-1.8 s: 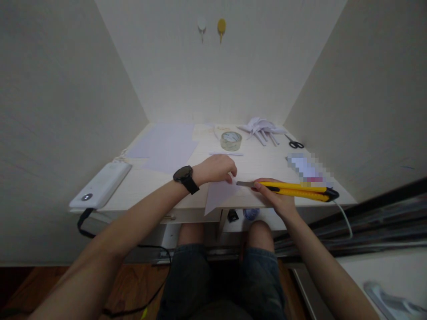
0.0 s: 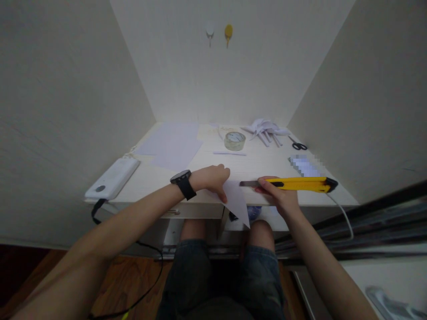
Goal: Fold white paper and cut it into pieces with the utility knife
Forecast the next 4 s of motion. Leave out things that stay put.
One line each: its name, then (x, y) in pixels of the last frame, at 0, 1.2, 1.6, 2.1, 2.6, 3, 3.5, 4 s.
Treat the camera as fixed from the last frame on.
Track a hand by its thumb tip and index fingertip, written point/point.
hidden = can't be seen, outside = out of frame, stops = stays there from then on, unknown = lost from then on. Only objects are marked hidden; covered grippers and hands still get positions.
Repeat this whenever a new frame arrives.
yellow utility knife: (292, 183) (286, 176) (289, 177) (287, 177) (292, 178) (298, 181) (289, 181) (288, 182)
folded white paper: (235, 200) (227, 195) (229, 194) (231, 198) (226, 198) (224, 193) (222, 194) (220, 193)
left hand: (225, 203)/(226, 179) (228, 177)/(233, 177) (233, 177)/(239, 174) (235, 187)/(232, 183) (231, 185)/(232, 182) (230, 181)/(232, 182) (230, 183)/(232, 182) (227, 183)/(232, 181)
right hand: (260, 181)/(261, 180) (255, 177)/(259, 176) (257, 175)/(262, 173) (258, 175)/(262, 173) (264, 174)/(268, 173) (265, 175)/(265, 174) (256, 180)/(254, 179) (255, 180)/(254, 179)

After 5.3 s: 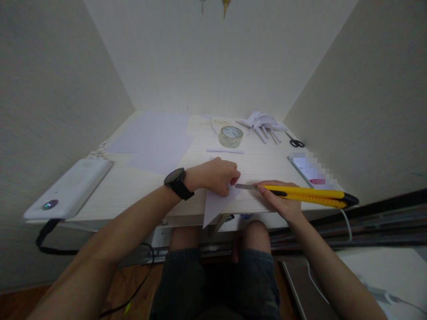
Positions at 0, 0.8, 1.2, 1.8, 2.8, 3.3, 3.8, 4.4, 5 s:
yellow utility knife: (300, 193) (300, 192) (300, 192) (300, 193) (304, 199) (304, 200) (318, 194) (313, 188) (314, 188)
folded white paper: (216, 200) (218, 196) (217, 195) (217, 196) (218, 195) (216, 195) (217, 194) (230, 189) (224, 186)
left hand: (225, 189)/(231, 187) (229, 182)/(229, 183) (232, 183)/(230, 187) (232, 184)/(230, 187) (232, 184)/(231, 186) (233, 185)/(232, 188) (233, 185)/(236, 184) (229, 213)/(221, 189) (204, 208)/(220, 189)
right hand: (259, 187)/(256, 188) (258, 188)/(255, 188) (258, 189)/(254, 189) (258, 190)/(254, 190) (258, 189)/(254, 187) (257, 198)/(252, 191) (279, 195)/(273, 186) (280, 181)/(279, 178) (281, 181)/(281, 178)

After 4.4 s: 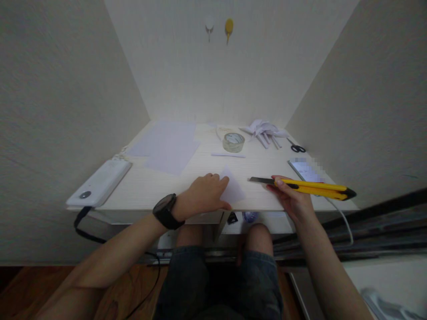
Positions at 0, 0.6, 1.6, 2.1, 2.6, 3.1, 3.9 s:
folded white paper: (231, 188) (226, 185) (234, 193) (231, 192) (231, 192) (232, 193) (213, 170)
left hand: (230, 209)/(223, 188) (207, 204)/(222, 187) (237, 198)/(238, 188) (229, 199)/(238, 194) (229, 199)/(236, 194) (229, 197)/(237, 194) (231, 196)/(237, 194)
right hand: (276, 181)/(276, 179) (277, 181)/(278, 178) (280, 182)/(280, 179) (271, 190)/(269, 185) stops

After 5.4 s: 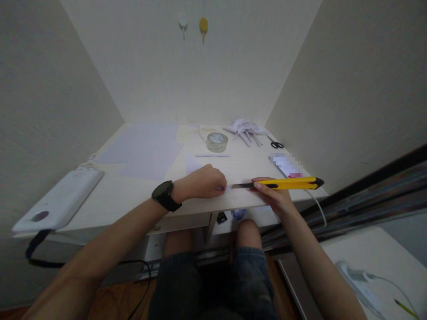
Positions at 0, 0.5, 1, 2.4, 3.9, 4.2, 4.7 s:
folded white paper: (197, 167) (195, 169) (193, 170) (206, 186) stops
right hand: (255, 186)/(253, 181) (252, 187)/(251, 182) (251, 187)/(249, 183) (248, 187)/(245, 185) stops

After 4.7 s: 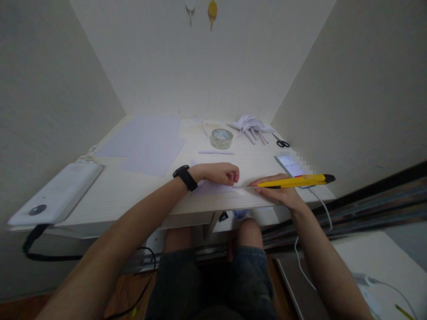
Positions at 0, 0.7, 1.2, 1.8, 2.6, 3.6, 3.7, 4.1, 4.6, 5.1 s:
yellow utility knife: (290, 181) (292, 188) (298, 192) (300, 196) (304, 190) (272, 156) (261, 157) (257, 147) (257, 142) (258, 139)
folded white paper: (210, 187) (210, 186) (210, 185) (211, 185) (215, 182) (226, 160) (225, 159) (224, 159) (234, 149) (226, 145)
left hand: (230, 185)/(234, 184) (229, 184)/(231, 185) (232, 182)/(233, 183) (234, 183)/(235, 183) (237, 177)/(237, 177) (226, 143)/(224, 133) (224, 143)/(221, 134) (222, 141)/(220, 136) (238, 164)/(232, 142) (237, 157)/(235, 146)
right hand: (255, 190)/(251, 186) (255, 191)/(251, 188) (255, 187)/(252, 184) (258, 196)/(253, 188) (264, 186)/(262, 178) (256, 155)/(249, 159) (246, 153)/(243, 160) (237, 157)/(244, 159) (238, 145)/(244, 153) (239, 147)/(245, 155)

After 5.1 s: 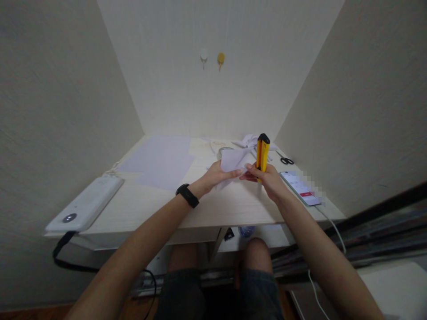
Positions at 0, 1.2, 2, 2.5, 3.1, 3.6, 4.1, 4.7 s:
yellow utility knife: (262, 157) (303, 168) (275, 191) (273, 193) (266, 200) (262, 200) (255, 197) (255, 198)
left hand: (243, 173)/(241, 163) (229, 165)/(228, 158) (230, 167)/(229, 159) (230, 167)/(229, 160) (230, 168)/(229, 162) (229, 168)/(228, 162) (226, 165)/(226, 163) (225, 164)/(226, 166)
right hand: (244, 165)/(250, 172) (289, 159)/(273, 168) (252, 174)/(250, 174) (251, 174)/(249, 176) (244, 184)/(243, 184) (238, 188)/(240, 181) (237, 185)/(242, 175) (242, 189)/(236, 178)

